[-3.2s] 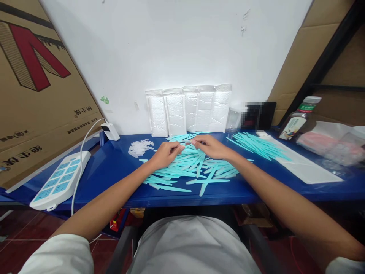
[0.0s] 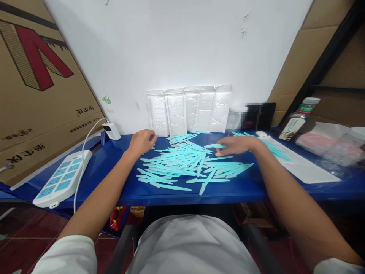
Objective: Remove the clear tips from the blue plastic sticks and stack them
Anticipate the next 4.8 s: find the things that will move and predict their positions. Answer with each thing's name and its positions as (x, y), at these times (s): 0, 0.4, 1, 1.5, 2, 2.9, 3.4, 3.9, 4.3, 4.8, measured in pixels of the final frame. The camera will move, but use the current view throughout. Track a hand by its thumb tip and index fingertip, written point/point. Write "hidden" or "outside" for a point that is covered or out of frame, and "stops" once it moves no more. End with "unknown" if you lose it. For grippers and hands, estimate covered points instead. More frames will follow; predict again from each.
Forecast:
blue plastic stick: (216, 146) (222, 144) (200, 150) (196, 152) (197, 151) (196, 152) (196, 150) (197, 138) (203, 127) (216, 127)
left hand: (157, 136)/(154, 139) (158, 137)/(155, 141) (187, 148)/(181, 153) (189, 150)/(181, 156) (191, 151)/(180, 160) (191, 149)/(181, 162) (191, 149)/(182, 162) (178, 137)/(175, 151) stops
right hand: (216, 156)/(221, 154) (223, 155)/(230, 154) (196, 161)/(205, 159) (200, 162)/(204, 161) (195, 159)/(201, 160) (189, 147)/(196, 155) (188, 146)/(195, 158) (198, 134)/(199, 144) (206, 123)/(204, 125) (215, 117)/(211, 128)

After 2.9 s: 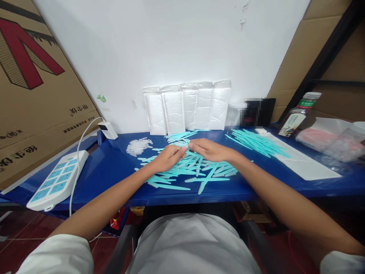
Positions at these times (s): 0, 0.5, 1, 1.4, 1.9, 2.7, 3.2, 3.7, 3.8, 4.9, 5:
blue plastic stick: (194, 151) (194, 149) (196, 136) (201, 125) (215, 125) (202, 140) (198, 146) (200, 147) (200, 145) (253, 118) (246, 118)
blue plastic stick: hidden hidden hidden hidden hidden (189, 151) (192, 158) (191, 156) (192, 156) hidden hidden
left hand: (189, 148)/(180, 161) (189, 147)/(180, 161) (176, 136)/(173, 150) (176, 135)/(173, 150) (176, 136)/(173, 150) (182, 143)/(176, 154) (184, 144)/(177, 157) (184, 145)/(173, 156) (184, 145)/(172, 155) (145, 135)/(140, 136) (150, 135)/(146, 136)
right hand: (187, 146)/(194, 154) (186, 145)/(193, 157) (196, 132)/(198, 142) (204, 120)/(202, 122) (213, 114)/(209, 125) (190, 147)/(195, 151) (187, 159)/(193, 161) (190, 161)/(196, 162) (190, 160)/(196, 161) (244, 127)/(250, 129) (238, 118)/(239, 125)

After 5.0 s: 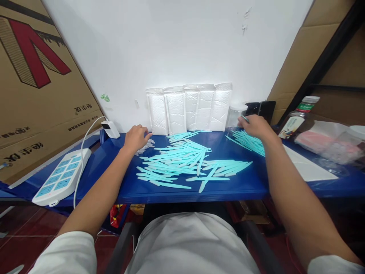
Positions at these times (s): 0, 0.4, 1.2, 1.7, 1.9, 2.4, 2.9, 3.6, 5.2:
blue plastic stick: (246, 119) (212, 134) (232, 115) (251, 130) hidden hidden hidden hidden hidden
bunch of blue plastic sticks: (221, 164) (221, 164) (221, 164) (221, 164) (221, 164) (216, 157) (212, 146) (215, 131) (252, 122)
left hand: (152, 134)/(148, 135) (178, 142)/(175, 146) (163, 136)/(161, 140) (141, 137)/(136, 139) (148, 138)/(143, 140) (185, 148)/(180, 141) (202, 169)/(204, 148) (199, 156)/(197, 142) (143, 130)/(138, 134)
right hand: (239, 119)/(240, 126) (216, 114)/(213, 128) (236, 115)/(236, 118) (251, 128)/(252, 128) (225, 167)/(217, 154) (214, 160)/(217, 155) (215, 151)/(219, 149) (217, 134)/(224, 139) (250, 126)/(253, 128)

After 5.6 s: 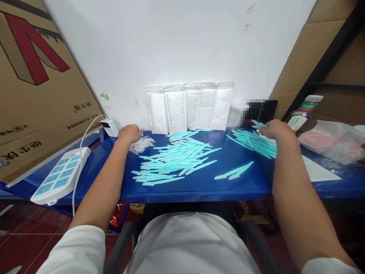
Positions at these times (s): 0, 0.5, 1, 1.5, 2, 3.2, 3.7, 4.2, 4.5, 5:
bunch of blue plastic sticks: (259, 125) (232, 123) (199, 141) (196, 143) (197, 140) (201, 139) (224, 125) (258, 128) (245, 122) (198, 143)
left hand: (144, 130)/(138, 134) (141, 133)/(133, 137) (189, 138)/(180, 147) (188, 140)/(177, 149) (185, 137)/(174, 145) (185, 133)/(174, 143) (152, 122)/(148, 132) (144, 131)/(137, 136) (143, 131)/(137, 133) (187, 141)/(184, 144)
right hand: (258, 129)/(264, 131) (227, 125)/(237, 132) (196, 144)/(203, 146) (191, 146)/(195, 148) (193, 143)/(196, 149) (195, 141)/(200, 149) (225, 128)/(229, 134) (253, 129)/(261, 130) (238, 123)/(241, 130) (196, 147)/(199, 155)

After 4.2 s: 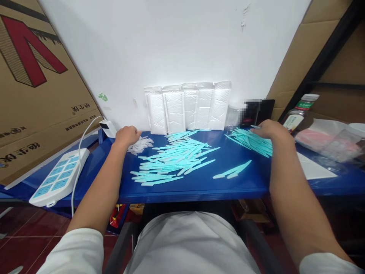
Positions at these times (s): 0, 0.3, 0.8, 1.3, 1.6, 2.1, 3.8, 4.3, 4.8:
bunch of blue plastic sticks: (257, 127) (243, 122) (197, 143) (194, 148) (194, 142) (194, 141) (238, 134) hidden hidden
blue plastic stick: hidden hidden hidden hidden hidden hidden (229, 139) (228, 139) (232, 121)
left hand: (143, 132)/(136, 137) (142, 131)/(136, 134) (186, 141)/(183, 144) (192, 148)/(188, 153) (187, 142)/(182, 147) (188, 144)/(182, 149) (148, 135)/(142, 137) stops
right hand: (252, 128)/(259, 130) (236, 122)/(239, 129) (195, 146)/(198, 154) (189, 155)/(188, 156) (192, 145)/(197, 149) (193, 141)/(200, 148) (237, 137)/(236, 134) (234, 138)/(233, 137) (236, 123)/(236, 123)

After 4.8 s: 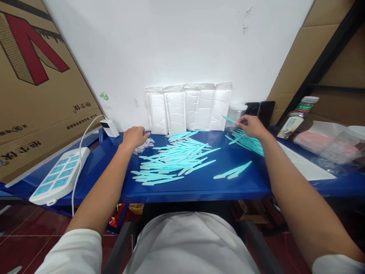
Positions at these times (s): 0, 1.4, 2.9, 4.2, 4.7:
blue plastic stick: (233, 122) (247, 136) hidden hidden hidden
right hand: (236, 124)/(237, 124) (250, 139)/(254, 138) (246, 136)/(245, 134) (242, 137)/(251, 138) (253, 138)/(258, 140)

